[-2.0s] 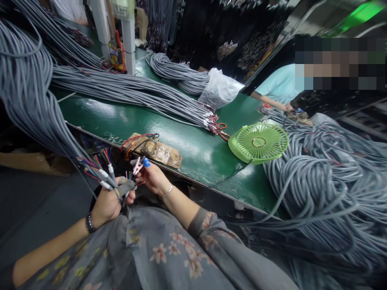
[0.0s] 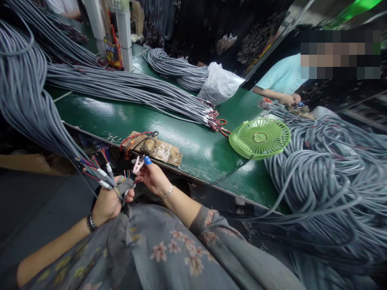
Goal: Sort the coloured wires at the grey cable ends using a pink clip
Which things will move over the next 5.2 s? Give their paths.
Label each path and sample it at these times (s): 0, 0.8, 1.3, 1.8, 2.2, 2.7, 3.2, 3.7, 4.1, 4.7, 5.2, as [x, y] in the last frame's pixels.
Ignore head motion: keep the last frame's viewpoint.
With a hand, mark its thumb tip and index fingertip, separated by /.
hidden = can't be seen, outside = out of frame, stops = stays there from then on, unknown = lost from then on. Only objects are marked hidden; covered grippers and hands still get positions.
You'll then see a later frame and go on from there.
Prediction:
left hand: [139, 182]/[130, 186] [140, 190]/[132, 194] [140, 190]/[131, 193] [135, 185]/[127, 188] [134, 186]/[127, 190] [136, 184]/[127, 191] [132, 185]/[124, 189] [127, 184]/[122, 186] [134, 189]/[126, 193] stops
right hand: [140, 152]/[134, 165] [145, 179]/[140, 181] [131, 186]/[136, 185] [128, 183]/[137, 182] [126, 184]/[130, 181] [125, 180]/[133, 183] [124, 185]/[132, 182] [125, 189]/[133, 187] [124, 185]/[132, 182] [128, 183]/[136, 184] [137, 175]/[137, 181]

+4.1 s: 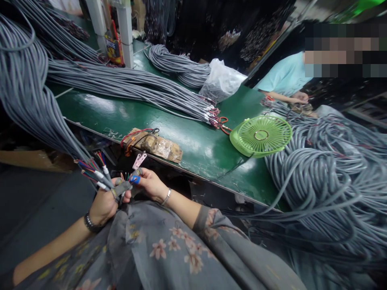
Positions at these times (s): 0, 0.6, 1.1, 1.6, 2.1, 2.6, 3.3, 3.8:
left hand: [135, 185]/[127, 188] [134, 182]/[127, 185] [136, 184]/[127, 187] [135, 185]/[128, 189] [140, 175]/[131, 179] [140, 179]/[132, 184] [138, 177]/[131, 180] [139, 177]/[131, 179]
right hand: [125, 180]/[133, 178] [129, 179]/[136, 180] [138, 170]/[138, 177] [134, 165]/[135, 173] [140, 146]/[133, 161] [142, 145]/[133, 161] [142, 151]/[139, 163] [139, 146]/[134, 159]

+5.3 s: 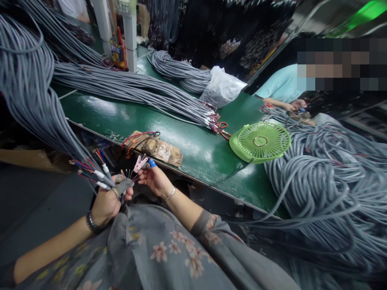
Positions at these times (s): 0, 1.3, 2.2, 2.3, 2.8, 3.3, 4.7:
left hand: [136, 181]/[129, 184] [142, 189]/[133, 192] [138, 179]/[131, 181] [139, 179]/[131, 181] [138, 179]/[130, 181] [141, 187]/[133, 190] [140, 185]/[132, 189]
right hand: [142, 155]/[139, 169] [130, 181]/[136, 180] [142, 151]/[136, 165] [142, 150]/[135, 163] [143, 148]/[135, 161] [130, 181]/[135, 180] [134, 176]/[136, 177]

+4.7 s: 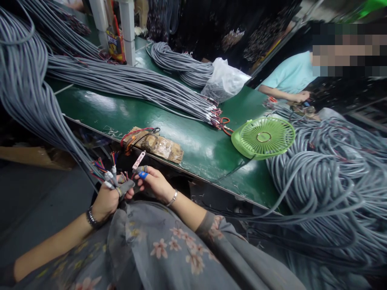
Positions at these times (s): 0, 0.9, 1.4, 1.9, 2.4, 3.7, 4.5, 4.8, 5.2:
left hand: [140, 182]/[132, 186] [131, 178]/[125, 179] [137, 174]/[130, 177] [137, 175]/[131, 177] [138, 176]/[131, 178] [134, 179]/[126, 182] [130, 187]/[125, 182] [134, 181]/[127, 176] [137, 180]/[131, 175]
right hand: [133, 173]/[136, 174] [127, 176]/[136, 178] [137, 154]/[135, 164] [141, 150]/[143, 164] [142, 144]/[135, 157] [140, 167]/[133, 171] [140, 153]/[135, 166] [142, 154]/[140, 166] [141, 148]/[134, 160]

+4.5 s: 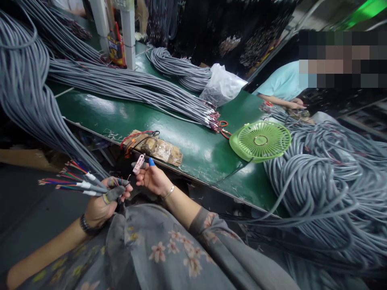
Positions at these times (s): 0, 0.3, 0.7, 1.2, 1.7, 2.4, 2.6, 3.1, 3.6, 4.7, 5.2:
bundle of grey cables with coloured wire ends: [40, 112] [39, 112] [41, 111] [38, 112] [23, 114] [14, 113] [16, 111] [39, 114] stops
left hand: [130, 190]/[125, 185] [134, 184]/[127, 179] [137, 183]/[131, 178] [131, 185]/[125, 184] [135, 183]/[132, 182] [135, 188]/[129, 192] [119, 178]/[126, 178] [136, 188]/[138, 182] [135, 189]/[130, 195] [140, 186]/[132, 195] [140, 184]/[133, 193]
right hand: [140, 156]/[135, 169] [142, 157]/[140, 168] [141, 151]/[134, 163] [145, 154]/[140, 168] [138, 180]/[138, 184] [145, 187]/[144, 186] [132, 194]/[138, 190] [128, 194]/[134, 185] [129, 183]/[136, 180] [123, 182]/[129, 178] [125, 180]/[133, 180]

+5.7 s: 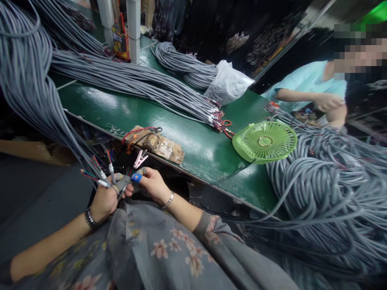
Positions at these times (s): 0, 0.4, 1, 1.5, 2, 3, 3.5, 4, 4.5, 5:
right hand: [129, 176]/[137, 177] [127, 181]/[135, 181] [144, 152]/[136, 163] [142, 144]/[134, 158] [142, 147]/[136, 157] [140, 147]/[135, 158] [141, 145]/[134, 159] [144, 144]/[135, 159] [144, 150]/[139, 161] [143, 147]/[137, 156]

